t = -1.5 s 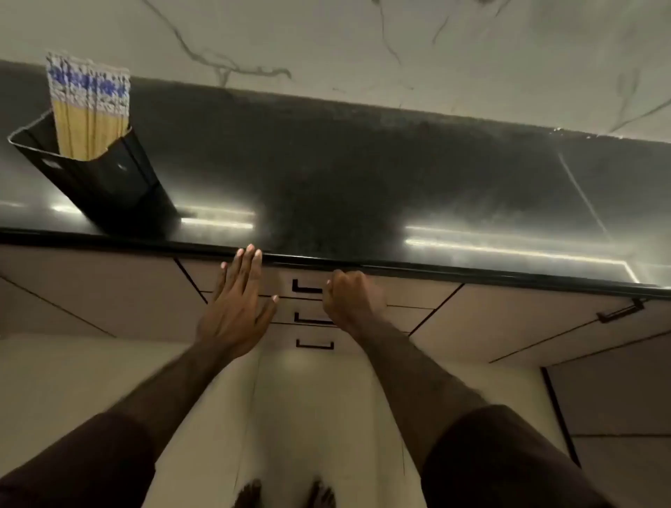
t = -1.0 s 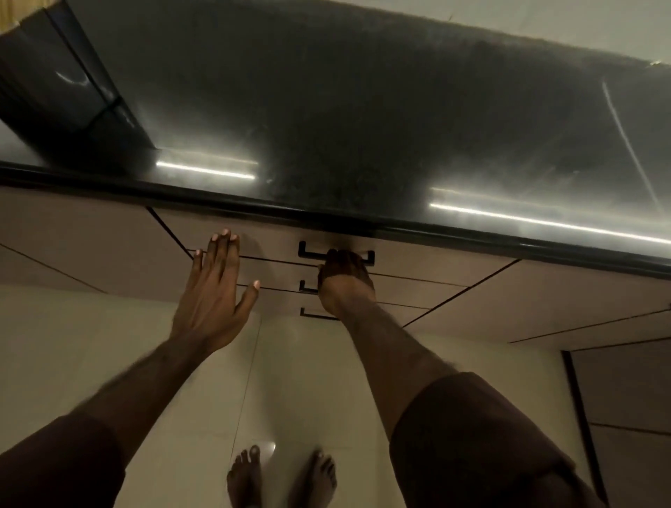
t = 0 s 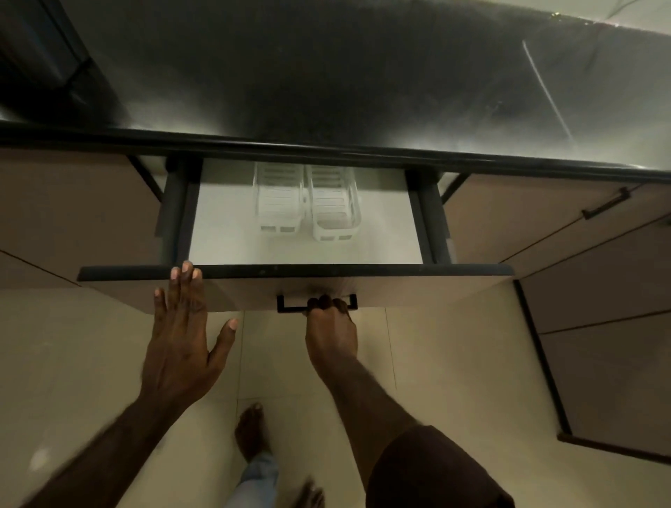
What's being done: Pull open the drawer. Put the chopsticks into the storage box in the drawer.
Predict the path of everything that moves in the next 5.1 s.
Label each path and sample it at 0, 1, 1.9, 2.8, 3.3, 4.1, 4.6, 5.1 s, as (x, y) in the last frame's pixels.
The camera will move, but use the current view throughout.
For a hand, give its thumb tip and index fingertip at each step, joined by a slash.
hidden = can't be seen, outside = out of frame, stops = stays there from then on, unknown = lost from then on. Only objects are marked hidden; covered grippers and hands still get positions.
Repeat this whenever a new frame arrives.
kitchen drawer with black handle: (306, 236) (310, 316) (294, 299) stops
left hand: (232, 318)/(193, 269) (231, 501)/(183, 429) unknown
right hand: (307, 324)/(311, 301) (298, 478)/(306, 466) unknown

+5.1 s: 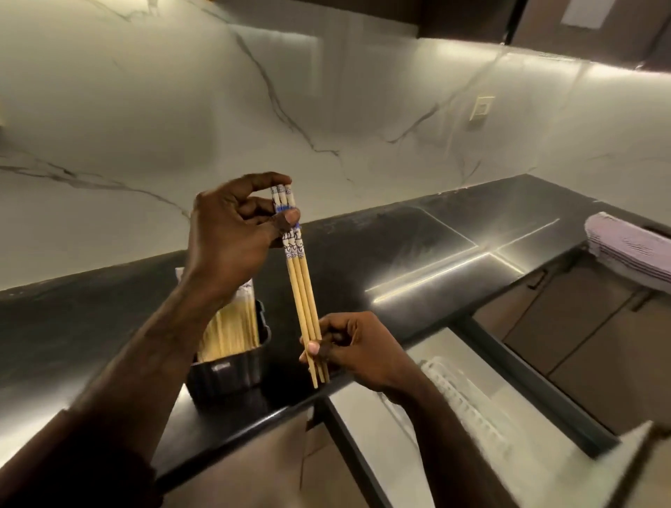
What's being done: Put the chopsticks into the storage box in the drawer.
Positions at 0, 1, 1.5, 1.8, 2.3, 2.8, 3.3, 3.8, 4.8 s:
bunch of blue-patterned wooden chopsticks: (301, 285) (480, 396) (441, 421) (430, 432) (426, 434) (427, 439) stops
left hand: (298, 219)/(289, 179) (457, 359)/(447, 335) (428, 409)/(405, 380) (423, 421)/(408, 404) (427, 421)/(412, 414) (422, 435)/(417, 429) (437, 413)/(428, 412) (441, 360)/(442, 340) (186, 276)/(180, 255)
right hand: (311, 343)/(303, 337) (503, 439)/(497, 442) (463, 445)/(460, 446) (446, 455)/(446, 452) (444, 459)/(444, 453) (440, 457)/(434, 445) (469, 436)/(453, 423) (490, 387)/(475, 372) (208, 291)/(202, 282)

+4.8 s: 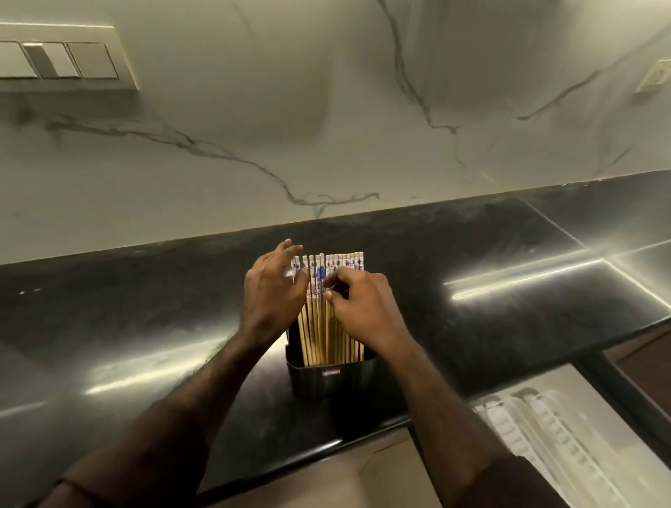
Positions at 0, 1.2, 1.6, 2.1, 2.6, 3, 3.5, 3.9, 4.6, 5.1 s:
bunch of blue-patterned wooden chopsticks: (305, 311) (305, 269) (373, 267) outside outside (620, 463) (545, 474) (530, 481) (528, 482) (533, 476)
left hand: (304, 270)/(299, 245) (315, 226)/(314, 194) (391, 207)/(389, 161) outside outside (614, 416)/(593, 375) (541, 447)/(515, 413) (531, 455)/(513, 436) (523, 452)/(509, 437) (554, 445)/(541, 430)
right hand: (327, 291)/(321, 279) (305, 257)/(306, 251) (372, 295)/(365, 281) (663, 487)/(647, 466) outside outside/(632, 503) (567, 495)/(559, 499) (549, 497)/(547, 494) (539, 489)/(539, 470) (584, 472)/(571, 448)

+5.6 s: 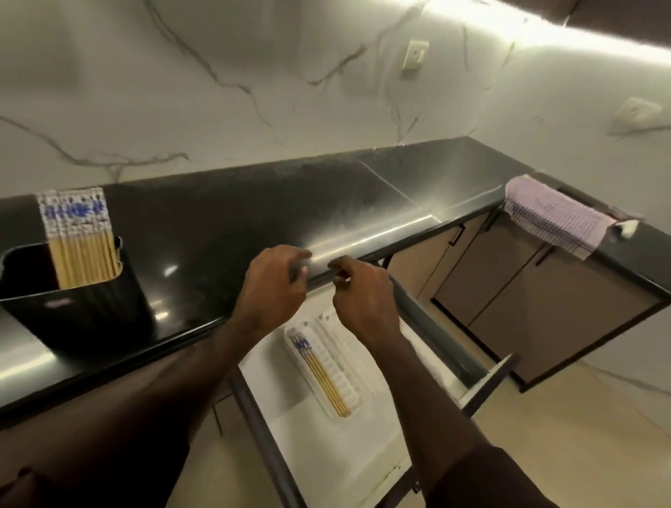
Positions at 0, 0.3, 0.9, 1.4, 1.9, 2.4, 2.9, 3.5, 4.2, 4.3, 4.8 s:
bunch of blue-patterned wooden chopsticks: hidden hidden (16, 239) (42, 248) (43, 248) (11, 208) (60, 174) (324, 323) (346, 338) (345, 343) (334, 360)
left hand: (305, 266)/(307, 250) (197, 219)/(200, 196) (13, 189)/(16, 166) (48, 204)/(48, 186) (51, 209)/(46, 191) (19, 154)/(15, 127) (59, 96)/(60, 61) (317, 246)/(316, 216) (334, 297)/(333, 283) (332, 303)/(328, 292) (318, 339)/(317, 335)
right hand: (335, 282)/(330, 263) (247, 224)/(238, 204) (44, 196)/(39, 181) (53, 223)/(57, 213) (53, 224)/(60, 216) (25, 196)/(40, 191) (85, 210)/(90, 202) (327, 356)/(324, 352) (356, 360)/(352, 362) (359, 367)/(351, 366) (342, 362)/(346, 362)

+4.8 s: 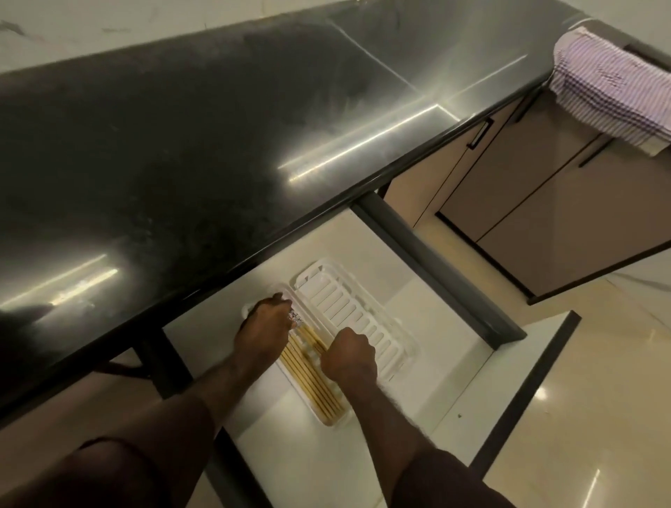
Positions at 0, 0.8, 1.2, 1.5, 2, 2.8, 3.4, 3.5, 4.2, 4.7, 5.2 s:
bunch of blue-patterned wooden chopsticks: (318, 346) (309, 351) stops
left hand: (293, 320)/(291, 313) (291, 327)/(291, 328) (294, 333)/(294, 324) (287, 333)/(296, 314) (304, 328)/(308, 314) unknown
right hand: (327, 352)/(334, 349) (307, 372)/(319, 345) (312, 384)/(321, 352) (306, 384)/(316, 349) (328, 348)/(328, 331) unknown

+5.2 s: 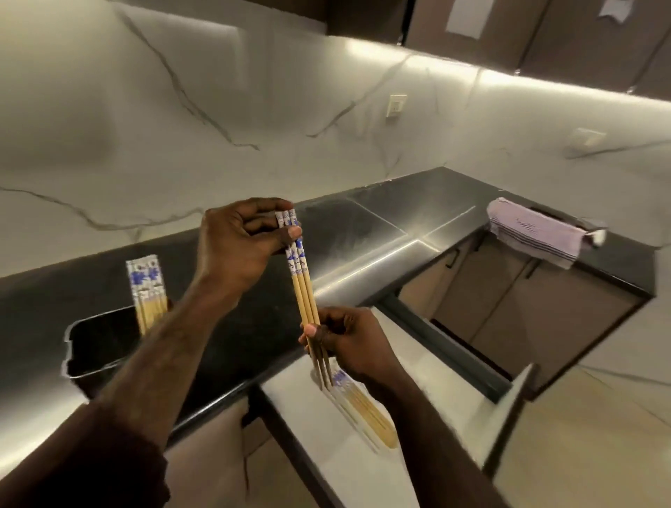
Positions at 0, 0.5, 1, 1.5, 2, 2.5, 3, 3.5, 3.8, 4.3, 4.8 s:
bunch of blue-patterned wooden chopsticks: (305, 299) (461, 358) (426, 362) (397, 380) (390, 393) (389, 394) (391, 391) (406, 388) (406, 388) hidden hidden
left hand: (298, 235)/(293, 207) (444, 305)/(437, 282) (405, 326)/(390, 307) (383, 364)/(371, 349) (388, 384)/(377, 380) (387, 386)/(377, 378) (387, 381)/(382, 385) (398, 352)/(395, 348) (388, 337)/(387, 320) (305, 292)/(304, 264) (123, 271)/(123, 243)
right hand: (308, 325)/(303, 325) (455, 376)/(451, 377) (428, 372)/(429, 379) (400, 385)/(403, 390) (393, 392)/(393, 394) (394, 389)/(392, 390) (397, 387)/(393, 388) (411, 355)/(407, 353) (416, 328)/(413, 324) (333, 288)/(330, 285) (140, 284)/(138, 277)

